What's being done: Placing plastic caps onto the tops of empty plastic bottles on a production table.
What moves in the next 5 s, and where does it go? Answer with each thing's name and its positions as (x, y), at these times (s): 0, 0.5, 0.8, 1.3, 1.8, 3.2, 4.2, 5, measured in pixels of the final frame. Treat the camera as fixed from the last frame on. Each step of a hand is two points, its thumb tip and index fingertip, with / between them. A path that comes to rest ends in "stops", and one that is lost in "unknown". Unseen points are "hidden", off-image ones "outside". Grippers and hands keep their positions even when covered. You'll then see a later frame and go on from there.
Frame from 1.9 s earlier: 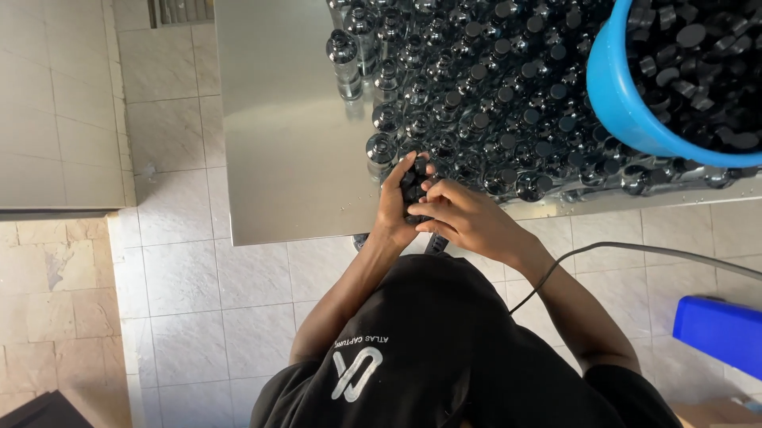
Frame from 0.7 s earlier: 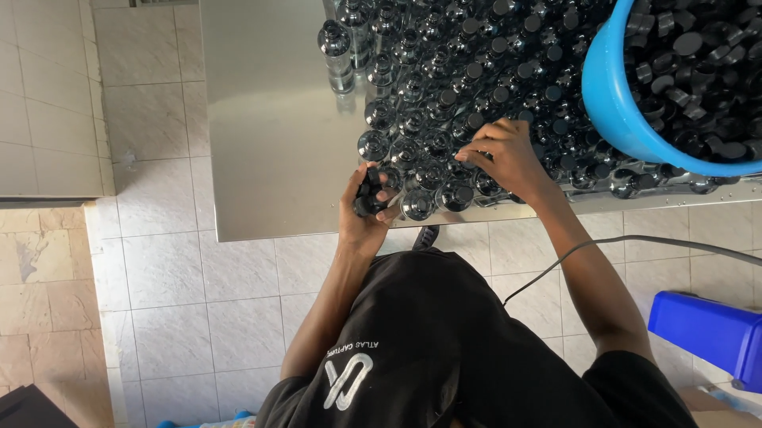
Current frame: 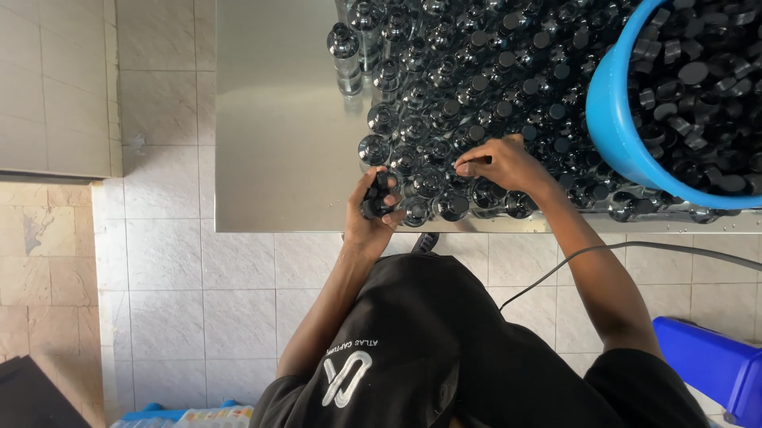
handful of black caps: (377, 196) (402, 197) (401, 193) (378, 195) (371, 195) (394, 211) (353, 207) (387, 215)
black plastic cap: hidden hidden (399, 216) (448, 144) (441, 142) hidden hidden hidden
black plastic cap: hidden hidden hidden hidden hidden (416, 158) (417, 76) hidden
left hand: (373, 171)/(385, 169) (401, 169)/(413, 169) (396, 169)/(411, 168) (367, 171)/(381, 167) (362, 172)/(374, 167) (389, 182)/(401, 160) (344, 183)/(354, 185) (384, 181)/(410, 177)
right hand: (452, 167)/(457, 167) (438, 184)/(438, 163) (397, 228)/(389, 206) (444, 155)/(441, 138) (431, 146)/(434, 146) (418, 172)/(416, 150) (403, 85)/(410, 83) (396, 141)/(387, 132)

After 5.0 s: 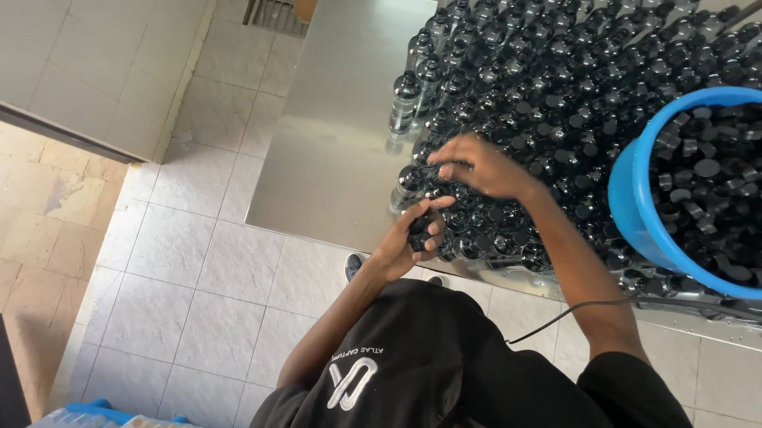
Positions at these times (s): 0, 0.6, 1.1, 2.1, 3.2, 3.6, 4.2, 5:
handful of black caps: (419, 232) (419, 242) (303, 231) (313, 213) (445, 239) (455, 244) (462, 246) (383, 234)
black plastic cap: hidden (444, 178) (441, 109) (436, 109) hidden hidden hidden hidden
black plastic cap: hidden hidden hidden hidden (454, 212) hidden hidden (461, 162)
left hand: (424, 200)/(447, 203) (429, 211)/(452, 207) (293, 213)/(302, 213) (305, 193)/(310, 201) (442, 192)/(464, 222) (456, 193)/(468, 227) (460, 197)/(479, 220) (387, 213)/(402, 208)
right hand: (440, 171)/(432, 164) (444, 185)/(436, 164) (435, 116)/(437, 107) (427, 111)/(429, 110) (438, 221)/(436, 200) (444, 223)/(445, 208) (454, 229)/(460, 205) (453, 169)/(456, 157)

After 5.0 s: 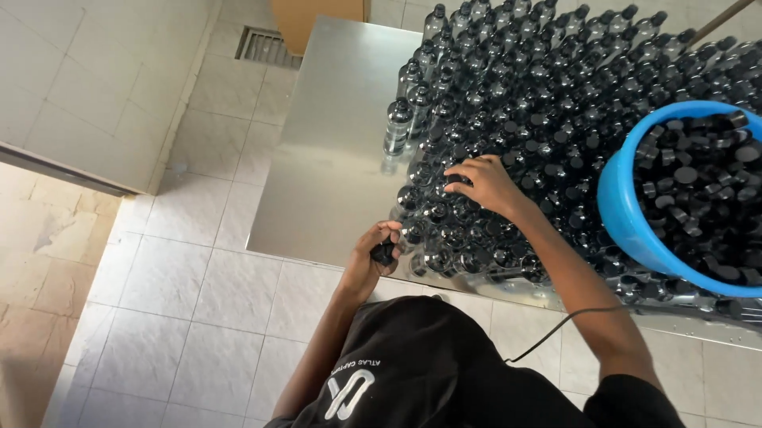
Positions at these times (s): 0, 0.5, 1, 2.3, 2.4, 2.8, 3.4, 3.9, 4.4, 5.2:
handful of black caps: (383, 252) (390, 246) (411, 232) (365, 251) (362, 253) (367, 261) (365, 255) (383, 254) (457, 261) (444, 281)
black plastic cap: hidden hidden hidden hidden hidden hidden hidden hidden (458, 251) (518, 239)
left hand: (386, 231)/(400, 226) (394, 229)/(405, 219) (409, 205)/(429, 201) (357, 227)/(371, 224) (356, 231)/(367, 227) (362, 241)/(367, 239) (363, 234)/(368, 231) (389, 238)/(386, 227) (448, 233)/(467, 240) (448, 261)/(461, 253)
right hand: (447, 186)/(448, 174) (440, 178)/(441, 179) (445, 176)/(447, 177) (421, 175)/(422, 159) (421, 175)/(423, 158) (422, 168)/(417, 166) (424, 168)/(420, 167) (423, 160)/(428, 150) (461, 264)/(451, 239) (510, 247)/(508, 224)

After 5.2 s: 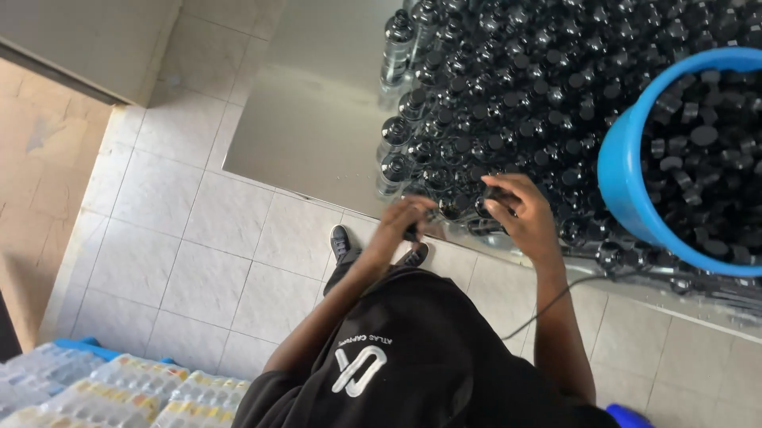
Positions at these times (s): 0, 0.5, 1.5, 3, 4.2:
handful of black caps: (412, 229) (336, 204) (351, 196) (364, 209) (372, 197)
black plastic cap: (494, 194) (433, 142) (432, 137) hidden hidden
left hand: (419, 209)/(435, 202) (342, 182)/(356, 181) (357, 181)/(365, 173) (370, 200)/(377, 186) (354, 157)/(378, 150)
right hand: (484, 202)/(487, 176) (421, 146)/(425, 130) (418, 139)/(423, 139) (418, 141)/(421, 135) (373, 175)/(378, 157)

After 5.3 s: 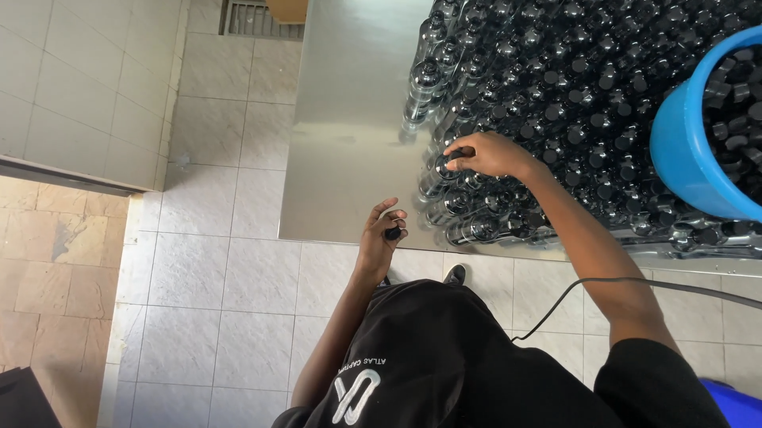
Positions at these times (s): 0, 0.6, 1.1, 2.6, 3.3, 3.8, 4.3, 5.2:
black plastic cap: hidden hidden hidden (514, 212) (517, 187) (509, 189) (509, 191) (504, 185)
left hand: (394, 226)/(396, 201) (397, 228)/(399, 207) (402, 231)/(404, 208) (479, 242)/(474, 204) (412, 229)/(418, 214) (424, 224)/(432, 211) (441, 210)/(447, 210) (526, 186)/(537, 186)
right hand: (444, 167)/(449, 160) (445, 168)/(446, 158) (446, 161)/(446, 157) (513, 218)/(505, 207) (511, 188)/(506, 190) (505, 193)/(503, 188) (512, 199)/(495, 187) (490, 195)/(485, 187)

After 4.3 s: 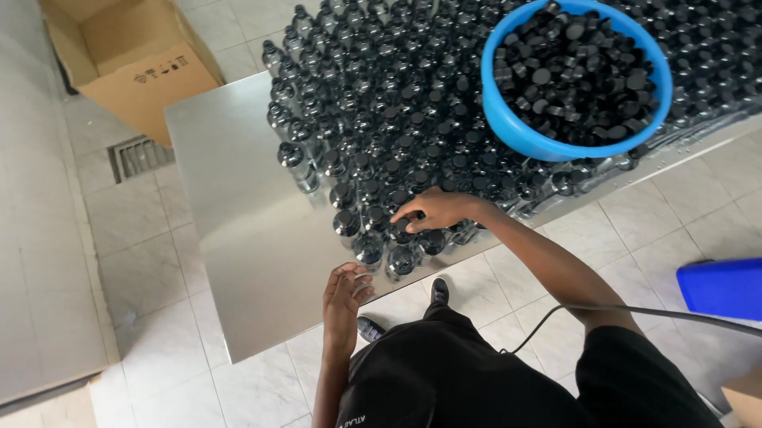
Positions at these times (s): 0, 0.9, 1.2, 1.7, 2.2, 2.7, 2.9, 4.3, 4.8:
handful of black caps: hidden hidden hidden hidden (534, 65) (566, 58) (574, 79) (286, 336) (316, 299)
left hand: (348, 272)/(355, 269) (396, 224)/(408, 217) (541, 123)/(541, 97) (519, 102)/(550, 52) (534, 83)/(554, 51) (588, 44)/(574, 36) (601, 59)/(585, 51) (279, 324)/(271, 311) (307, 284)/(306, 270)
right hand: (406, 229)/(391, 224) (396, 228)/(390, 222) (413, 229)/(403, 209) (608, 241)/(590, 230) (623, 221)/(600, 208) (653, 177)/(628, 167) (672, 80)/(666, 53) (365, 264)/(361, 247) (358, 260)/(357, 252)

